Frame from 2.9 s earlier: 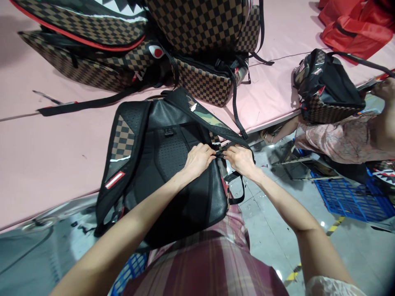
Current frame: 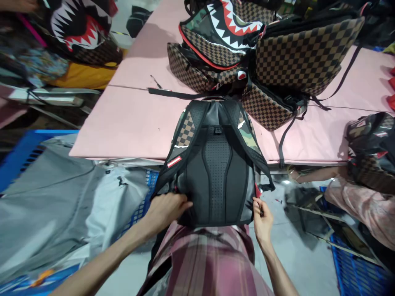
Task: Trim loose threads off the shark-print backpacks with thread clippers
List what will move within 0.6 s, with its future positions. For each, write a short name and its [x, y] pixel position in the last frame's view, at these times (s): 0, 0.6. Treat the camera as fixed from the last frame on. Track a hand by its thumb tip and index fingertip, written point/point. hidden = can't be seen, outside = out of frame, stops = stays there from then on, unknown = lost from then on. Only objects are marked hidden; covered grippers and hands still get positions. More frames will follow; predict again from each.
left hand: [195, 203]/[187, 209] [227, 207]/[225, 215]

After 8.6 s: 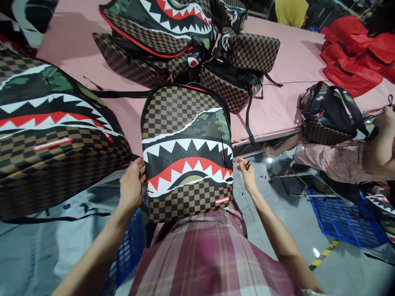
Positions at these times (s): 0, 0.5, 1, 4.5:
small black thread clippers: [246, 165] [235, 170] [242, 151] hidden
left hand: [136, 162]/[145, 156] [218, 172]/[222, 168] [221, 148]/[212, 137] [150, 130]/[155, 122]
right hand: [241, 162]/[238, 158] [229, 168]/[224, 164] [237, 150]/[234, 146] [215, 100]/[215, 97]

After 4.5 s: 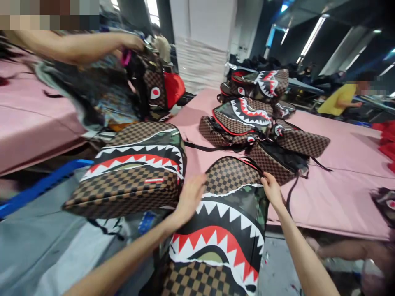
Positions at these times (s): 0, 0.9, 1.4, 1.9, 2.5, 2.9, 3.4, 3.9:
small black thread clippers: hidden [245, 274] [275, 200] [278, 206] [261, 223] [274, 268] [275, 269] [285, 274]
left hand: [207, 190]/[211, 182] [208, 198]/[201, 212] [227, 223]/[220, 231] [223, 219]/[220, 222] [225, 220]/[223, 221] [252, 289]/[255, 272] [248, 278]/[243, 268] [172, 232]/[167, 232]
right hand: [262, 178]/[262, 174] outside [276, 209]/[274, 206] [279, 203]/[276, 207] [248, 225]/[249, 233] [263, 264]/[268, 261] [261, 266]/[265, 259] [267, 265]/[269, 258]

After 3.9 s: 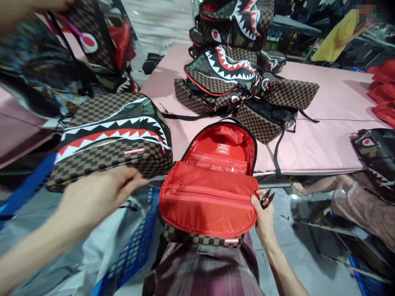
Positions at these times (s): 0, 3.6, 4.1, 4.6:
checkered shark-print backpack: [211, 183] [203, 182] [206, 186] [208, 187]
small black thread clippers: [267, 199] [263, 208] [270, 173] [224, 153]
right hand: [252, 196]/[255, 193] [248, 204]/[243, 211] [259, 171]/[254, 168] [227, 156]/[223, 155]

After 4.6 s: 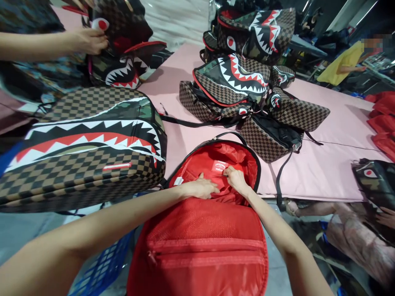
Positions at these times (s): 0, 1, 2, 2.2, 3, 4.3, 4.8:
checkered shark-print backpack: [204, 214] [205, 213] [205, 215] [209, 214] [205, 223] [213, 213] [224, 224]
small black thread clippers: [225, 173] [230, 174] [264, 188] [285, 214] [231, 199] hidden hidden
left hand: [210, 199]/[220, 196] [210, 197]/[219, 196] [208, 178]/[216, 169] [187, 196]/[194, 191] unknown
right hand: [229, 176]/[224, 175] [232, 175]/[232, 175] [257, 191]/[258, 183] [275, 207]/[273, 208] [229, 199]/[231, 198] [240, 147]/[237, 146] unknown

